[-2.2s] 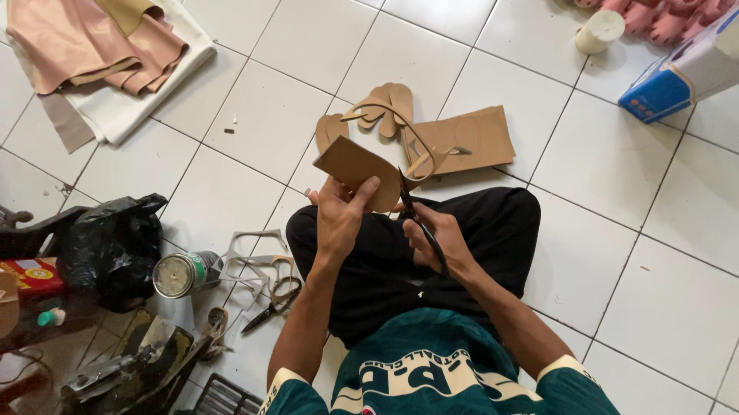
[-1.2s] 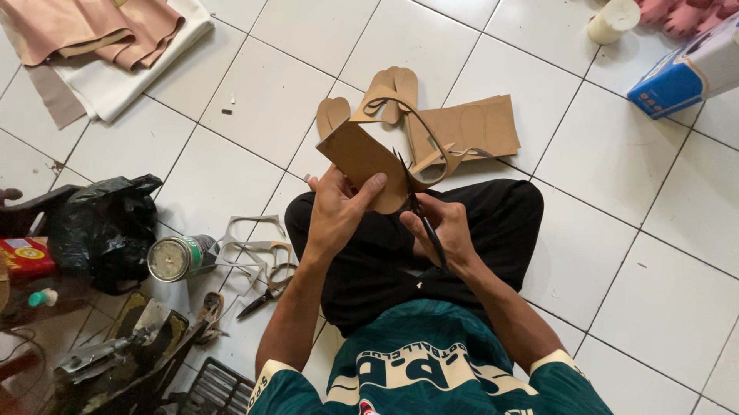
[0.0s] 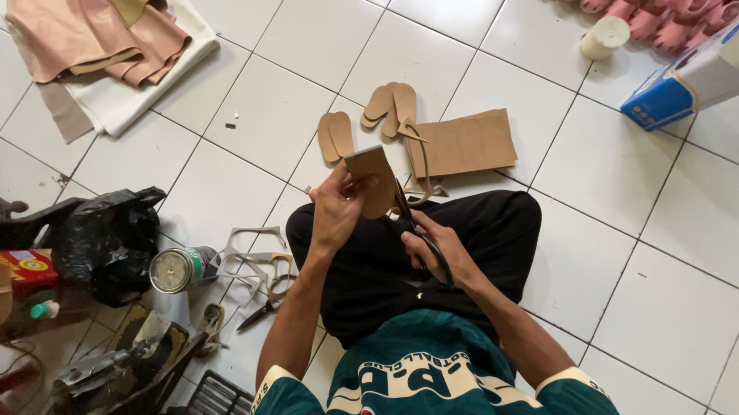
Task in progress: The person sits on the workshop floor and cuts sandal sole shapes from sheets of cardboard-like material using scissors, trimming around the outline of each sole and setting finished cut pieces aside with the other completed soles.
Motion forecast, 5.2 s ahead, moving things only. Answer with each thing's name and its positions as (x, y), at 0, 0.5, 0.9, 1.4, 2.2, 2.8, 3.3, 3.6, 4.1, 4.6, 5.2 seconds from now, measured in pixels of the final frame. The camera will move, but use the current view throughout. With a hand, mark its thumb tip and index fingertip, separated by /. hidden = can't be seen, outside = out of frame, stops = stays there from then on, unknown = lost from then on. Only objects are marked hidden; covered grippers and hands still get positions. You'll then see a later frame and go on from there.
brown cardboard sole piece: (373, 181) (374, 185) (375, 187) (378, 190) (383, 204) (385, 207) (381, 208) (391, 221) (393, 223) (396, 228) (394, 233)
black scissors: (411, 225) (413, 224) (416, 227) (418, 229) (421, 234) (424, 237) (420, 233) (419, 227) stops
left hand: (375, 178)/(368, 157) (379, 187)/(373, 164) (380, 190)/(377, 167) (381, 193)/(378, 169) (381, 192)/(377, 171) (382, 192)/(380, 171) (375, 181)/(376, 164) (385, 191)/(385, 176) (387, 193)/(390, 182) (394, 199)/(397, 187) (399, 203)/(400, 193)
right hand: (403, 234)/(397, 211) (397, 228)/(396, 201) (398, 228)/(397, 205) (406, 233)/(400, 214) (399, 228)/(395, 203) (405, 230)/(404, 227) (401, 230)/(397, 216) (394, 232)/(394, 204) (402, 230)/(399, 214) (405, 226)/(400, 212) (411, 227)/(407, 217)

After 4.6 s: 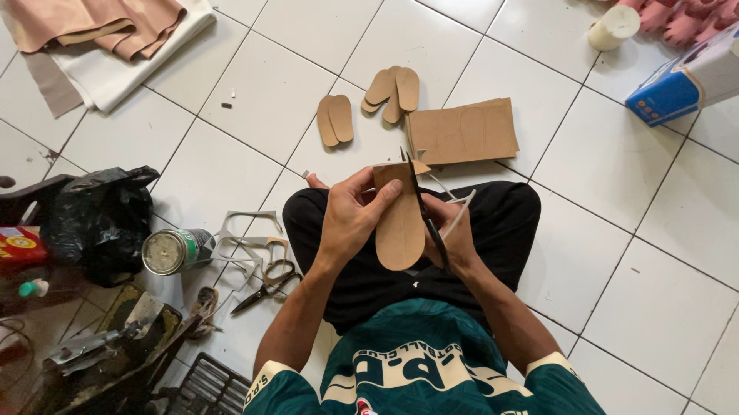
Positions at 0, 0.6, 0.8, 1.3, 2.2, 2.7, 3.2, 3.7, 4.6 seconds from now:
brown cardboard sole piece: (398, 216) (396, 221) (394, 221) (387, 221) (352, 184) (360, 194) (356, 192) (355, 189) (354, 184)
black scissors: (424, 213) (426, 213) (425, 213) (429, 215) (403, 203) (408, 201) (413, 203) (416, 203) (410, 200)
left hand: (398, 186)/(400, 173) (402, 191)/(404, 181) (402, 192)/(402, 181) (404, 191)/(404, 182) (378, 169)/(357, 148) (387, 181)/(369, 159) (385, 183)/(369, 155) (383, 183)/(371, 152) (377, 176)/(364, 151)
right hand: (407, 214)/(402, 200) (413, 215)/(408, 205) (413, 216)/(411, 204) (416, 221)/(414, 207) (387, 203)/(385, 187) (391, 200)/(392, 195) (396, 206)/(398, 204) (400, 209)/(397, 199) (394, 208)/(394, 196)

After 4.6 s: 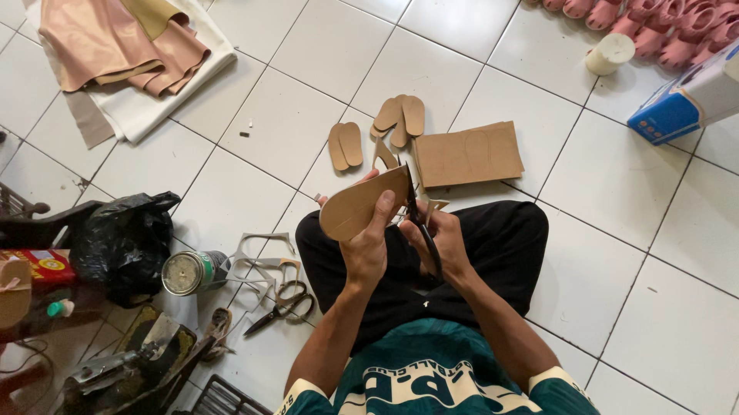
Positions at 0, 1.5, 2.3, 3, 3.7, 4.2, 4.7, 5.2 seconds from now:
brown cardboard sole piece: (364, 204) (361, 192) (357, 198) (358, 203) (359, 200) (358, 197) (359, 194) (359, 188)
left hand: (386, 196)/(373, 174) (385, 189)/(380, 171) (381, 194)/(375, 179) (383, 200)/(377, 183) (385, 203)/(383, 188) stops
right hand: (402, 226)/(402, 215) (408, 227)/(402, 218) (393, 226)/(396, 213) (400, 226)/(398, 219) (405, 235)/(402, 224) (406, 239)/(402, 222) (405, 243)/(403, 227) (407, 246)/(405, 232)

